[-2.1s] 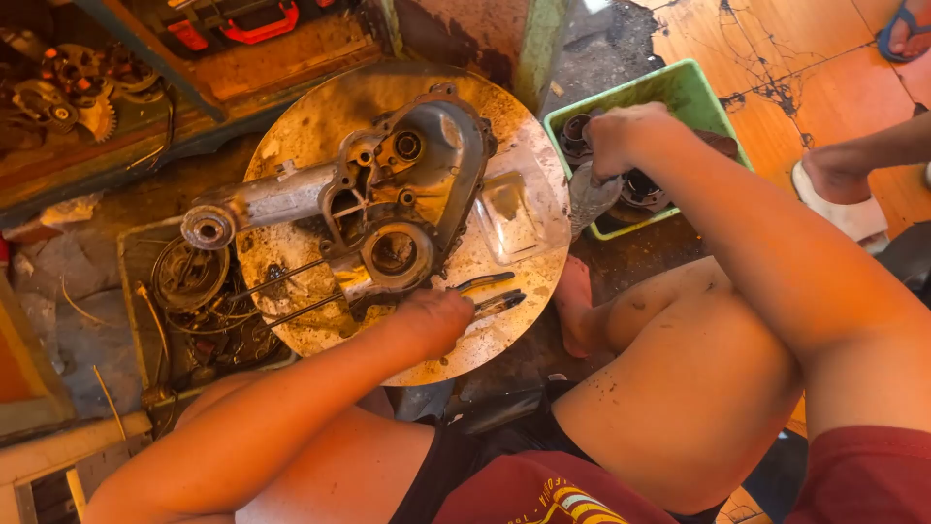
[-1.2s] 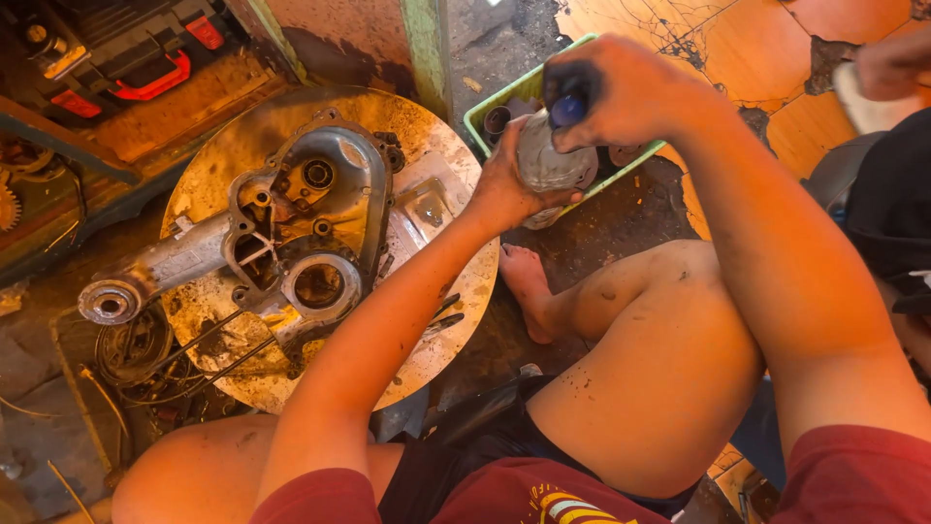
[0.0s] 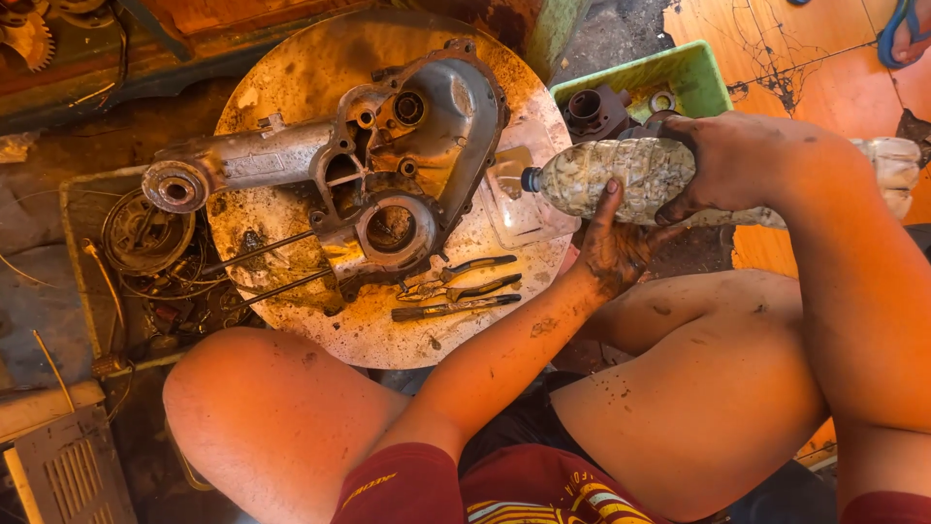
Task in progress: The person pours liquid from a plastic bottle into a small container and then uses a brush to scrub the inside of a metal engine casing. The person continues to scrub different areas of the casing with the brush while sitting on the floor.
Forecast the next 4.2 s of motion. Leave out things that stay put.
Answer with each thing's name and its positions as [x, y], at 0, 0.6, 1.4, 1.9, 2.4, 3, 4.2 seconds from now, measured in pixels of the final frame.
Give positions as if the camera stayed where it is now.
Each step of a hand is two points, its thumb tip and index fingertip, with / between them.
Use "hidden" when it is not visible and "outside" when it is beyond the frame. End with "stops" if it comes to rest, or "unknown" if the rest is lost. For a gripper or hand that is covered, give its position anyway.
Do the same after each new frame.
left hand: [615, 183]/[616, 186] [605, 180]/[615, 188] [599, 185]/[619, 193] [597, 184]/[664, 206] [597, 182]/[668, 202] [594, 182]/[665, 200] [594, 181]/[660, 189]
right hand: [658, 227]/[659, 115] [650, 217]/[646, 132] [657, 209]/[657, 145] [655, 213]/[655, 146] [662, 205]/[656, 151] [660, 198]/[653, 152] [636, 204]/[647, 142]

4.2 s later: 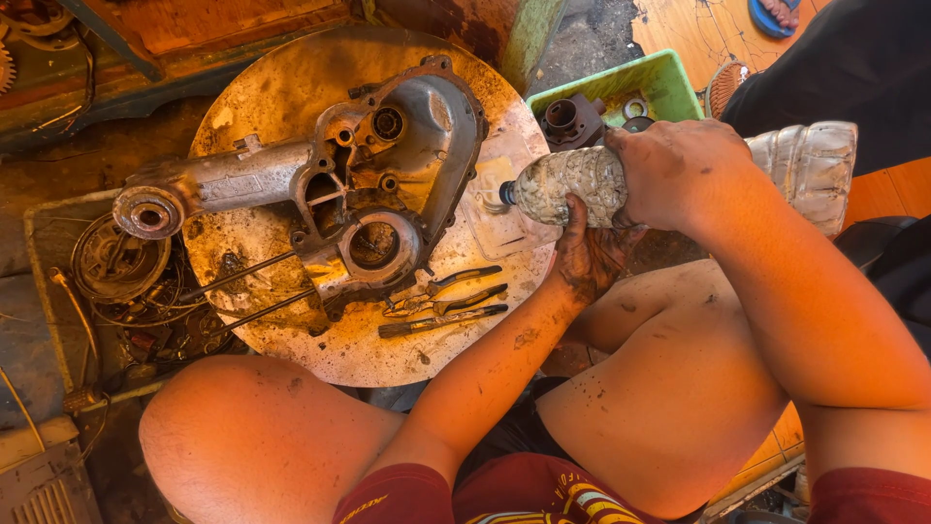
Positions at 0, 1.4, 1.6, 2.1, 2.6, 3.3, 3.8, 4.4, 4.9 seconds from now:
clear plastic bottle with blue cap: [659, 182] [661, 183] [661, 183] [660, 184] [664, 184] [666, 187] [674, 182] [654, 239] [612, 203]
left hand: [574, 191]/[638, 197] [576, 192]/[639, 202] [572, 193]/[637, 205] [578, 198]/[639, 208] [566, 201]/[629, 211] [558, 193]/[629, 202] [646, 186]/[631, 181] [657, 262]/[628, 230] [622, 221]/[588, 199]
right hand: [615, 213]/[622, 153] [619, 215]/[619, 156] [619, 216]/[619, 157] [626, 202]/[617, 149] [633, 200]/[624, 150] [627, 197]/[621, 146] [692, 224]/[668, 126] [679, 233]/[647, 186] [623, 194]/[629, 180]

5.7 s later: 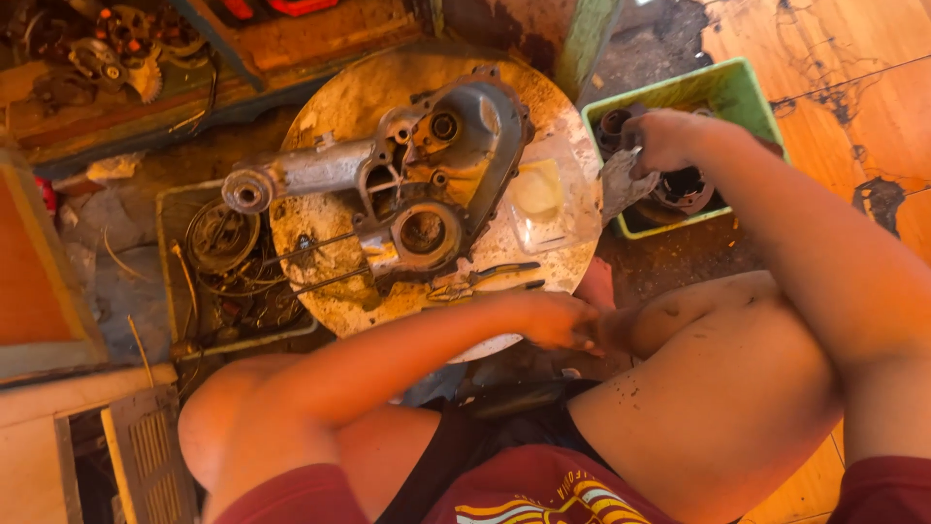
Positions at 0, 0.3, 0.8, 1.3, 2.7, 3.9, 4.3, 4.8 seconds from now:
clear plastic bottle with blue cap: [623, 180] [591, 175] stops
small dark-handled brush: [495, 291] [495, 291] [469, 310] [471, 309] [547, 146] [490, 128] [482, 122] [479, 107]
left hand: [593, 347]/[586, 333] [452, 286]/[457, 265] [331, 243]/[334, 233] [305, 221]/[309, 202] [404, 142]/[380, 120] stops
right hand: [626, 182]/[624, 144] [608, 151]/[627, 136] [503, 307]/[501, 306] [490, 305]/[497, 310] [567, 150]/[576, 147] [484, 159]/[481, 153] [482, 142]/[487, 124] [473, 119]/[490, 114]

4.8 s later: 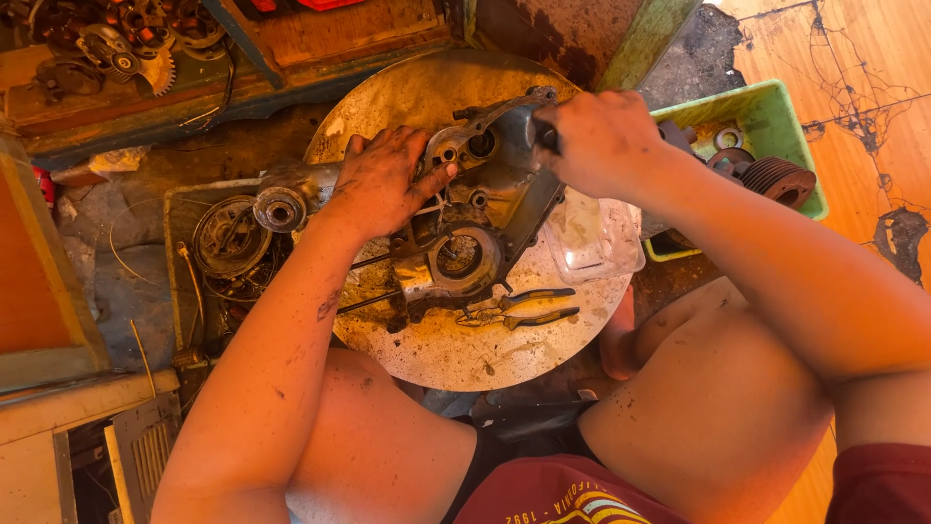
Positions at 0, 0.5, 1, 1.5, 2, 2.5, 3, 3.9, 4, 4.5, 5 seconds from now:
small dark-handled brush: [544, 138] [541, 152] [550, 136] [575, 137] [585, 144] [589, 190] [602, 178] [564, 153] [552, 172] [547, 155] [560, 144]
right hand: [537, 151]/[553, 145] [537, 165]/[548, 155] [552, 158]/[536, 121] [564, 156]/[556, 118] [583, 165]/[577, 165] [586, 194]/[585, 188] [590, 182]/[593, 171] [565, 169]/[581, 176] [554, 178]/[580, 199] [546, 175]/[542, 151] [557, 164]/[553, 141]

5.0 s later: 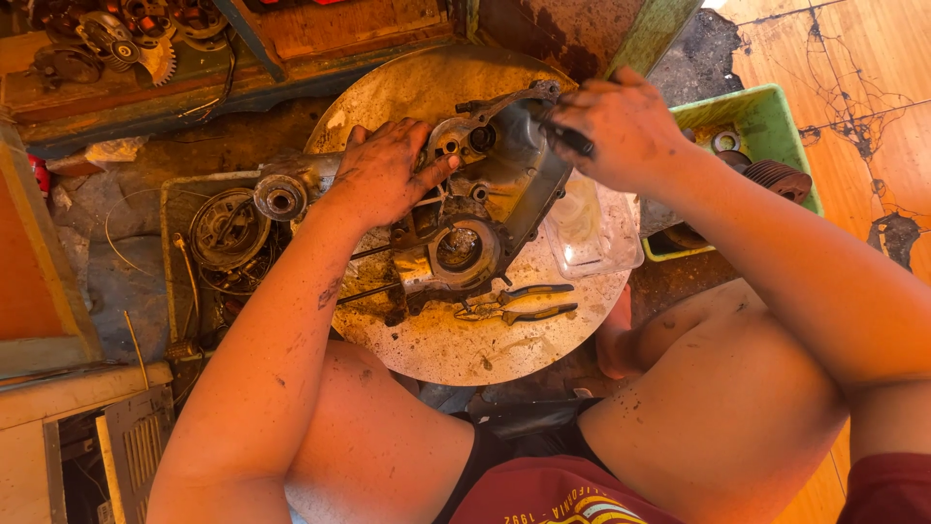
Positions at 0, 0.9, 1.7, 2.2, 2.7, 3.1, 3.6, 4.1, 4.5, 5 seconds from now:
small dark-handled brush: [564, 137] [546, 146] [570, 127] [601, 171] [581, 161] [526, 160] [530, 169] [530, 168] [537, 156] [539, 171]
right hand: [561, 156]/[557, 134] [536, 151]/[549, 150] [558, 140]/[558, 153] [607, 181]/[597, 175] [585, 168]/[575, 157] [516, 176]/[510, 171] [516, 191]/[511, 191] [520, 186]/[521, 184] [529, 167]/[528, 168] [525, 189]/[522, 188]

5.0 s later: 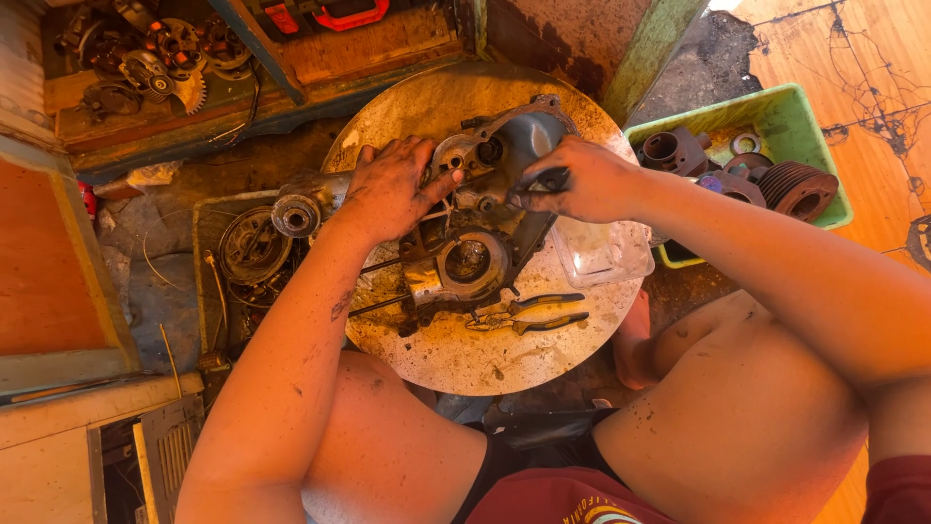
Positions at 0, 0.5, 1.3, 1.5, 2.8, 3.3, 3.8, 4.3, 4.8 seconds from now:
small dark-handled brush: [538, 183] [537, 197] [548, 163] [530, 216] [538, 225] [538, 211] [545, 215] [566, 180] [607, 199]
right hand: [524, 202]/[523, 200] [531, 216]/[541, 216] [542, 176]/[561, 173] [512, 242]/[520, 229] [533, 245]/[543, 243] [533, 236]/[549, 241] [544, 236]/[555, 238] [565, 196]/[586, 205] [611, 210]/[613, 206]

